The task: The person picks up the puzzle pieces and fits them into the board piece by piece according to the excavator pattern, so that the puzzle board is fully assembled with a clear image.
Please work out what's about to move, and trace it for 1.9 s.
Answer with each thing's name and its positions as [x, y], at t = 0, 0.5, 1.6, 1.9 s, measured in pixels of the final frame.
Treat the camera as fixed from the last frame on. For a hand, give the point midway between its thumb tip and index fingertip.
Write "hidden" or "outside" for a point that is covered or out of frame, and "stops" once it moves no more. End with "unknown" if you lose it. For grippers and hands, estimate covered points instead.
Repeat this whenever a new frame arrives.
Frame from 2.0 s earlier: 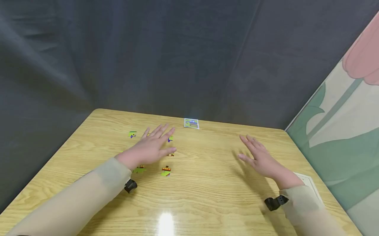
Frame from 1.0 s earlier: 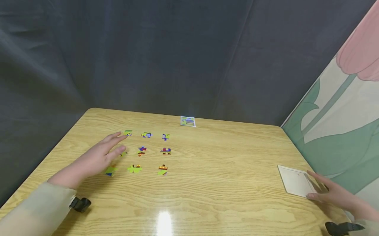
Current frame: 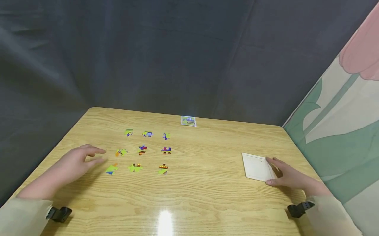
white square puzzle board: [259, 168] [213, 158] [205, 155] [205, 153]
green puzzle piece with blue corner: [112, 169] [112, 169] [114, 170] [123, 165]
left hand: [109, 156] [116, 168] [120, 167] [128, 162]
right hand: [271, 171] [225, 159] [218, 155] [219, 155]

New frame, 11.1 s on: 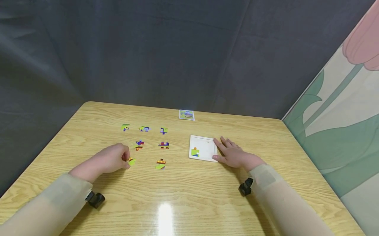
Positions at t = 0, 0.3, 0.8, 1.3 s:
left hand: [133, 164] [133, 163] [133, 164] [143, 157]

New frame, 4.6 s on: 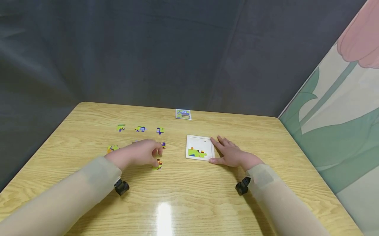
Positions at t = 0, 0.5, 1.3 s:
green puzzle piece with excavator track: [158, 164] [157, 165] [173, 158]
left hand: [164, 161] [163, 166] [178, 152]

